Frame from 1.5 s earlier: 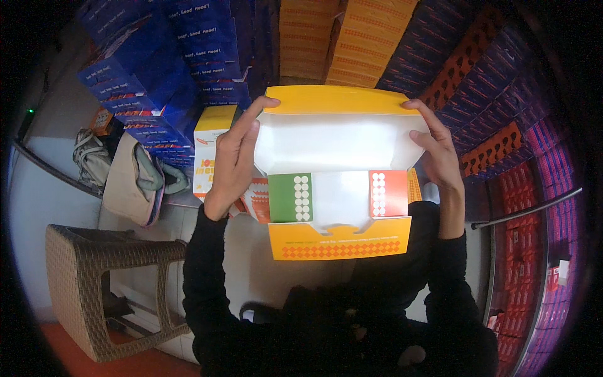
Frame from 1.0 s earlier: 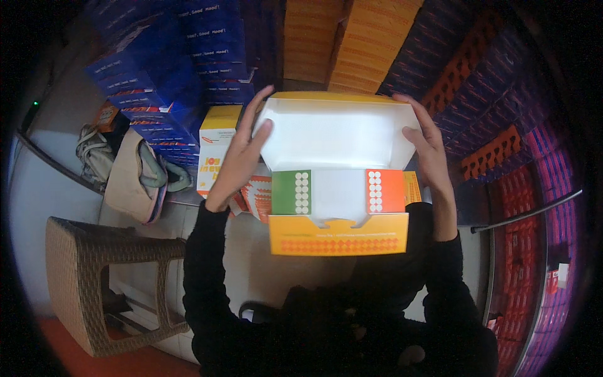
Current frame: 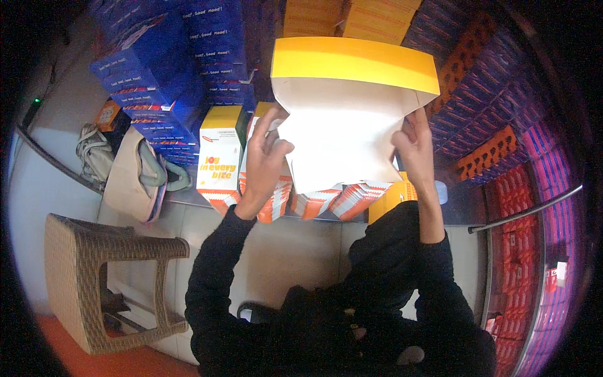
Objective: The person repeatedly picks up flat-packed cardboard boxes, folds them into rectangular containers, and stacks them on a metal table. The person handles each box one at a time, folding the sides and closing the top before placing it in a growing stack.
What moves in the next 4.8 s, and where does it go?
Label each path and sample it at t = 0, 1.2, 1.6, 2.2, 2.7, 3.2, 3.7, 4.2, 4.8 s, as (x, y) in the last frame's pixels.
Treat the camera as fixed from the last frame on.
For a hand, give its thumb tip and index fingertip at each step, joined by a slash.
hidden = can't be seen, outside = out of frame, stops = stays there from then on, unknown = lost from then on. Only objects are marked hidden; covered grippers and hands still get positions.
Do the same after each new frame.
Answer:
yellow and white cardboard food box: (349, 113) (164, 142) hidden hidden hidden hidden hidden hidden hidden
left hand: (291, 143)/(280, 108) (86, 198)/(71, 145) unknown
right hand: (393, 133)/(398, 102) (261, 87)/(253, 72) unknown

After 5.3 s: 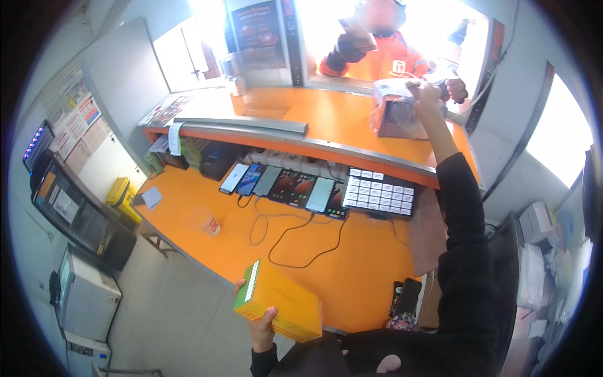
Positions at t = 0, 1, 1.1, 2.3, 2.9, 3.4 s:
yellow and white cardboard food box: (280, 302) (346, 272) (342, 278) (321, 288) (282, 350) outside
clear plastic bag with dark boxes: (403, 109) (408, 143) (408, 143) (408, 143) hidden hidden
left hand: (271, 309)/(245, 281) (311, 268)/(308, 244) (309, 265)/(313, 246) (283, 283)/(301, 292) (252, 337)/(275, 331) outside
right hand: (415, 80)/(416, 75) (342, 311)/(362, 275) (342, 312)/(361, 275) (317, 325)/(336, 295) outside/(303, 355) outside

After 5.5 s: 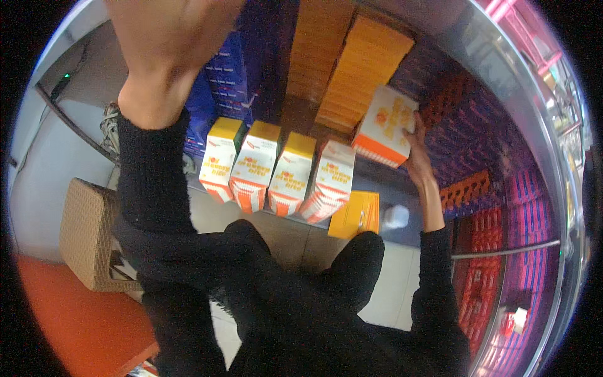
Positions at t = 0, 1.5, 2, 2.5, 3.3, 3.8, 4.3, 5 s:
yellow and white cardboard food box: (386, 126) (380, 20) (388, 28) stops
flat-packed yellow cardboard box: (355, 213) (355, 213) (355, 213) (355, 209) (361, 203) (370, 199) (384, 188) (314, 192)
right hand: (406, 121)/(414, 106) (404, 17)/(411, 4) (384, 75)/(383, 56) (358, 230)/(380, 224) (369, 213)/(377, 217) (380, 212)/(391, 210) (399, 205)/(401, 205) (328, 223)/(335, 218)

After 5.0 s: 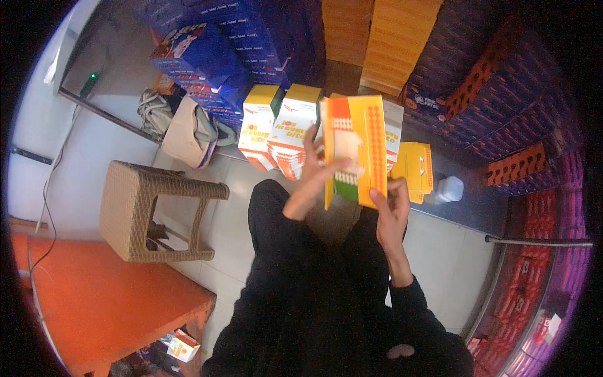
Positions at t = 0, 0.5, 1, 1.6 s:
flat-packed yellow cardboard box: (355, 151) (126, 126) (103, 161) (186, 165)
left hand: (346, 157)/(309, 127) (120, 129)/(113, 150) (112, 186)/(105, 174) (184, 172)/(153, 174)
right hand: (373, 188)/(381, 182) (196, 318)/(192, 302) (187, 354)/(189, 349) (277, 323)/(259, 306)

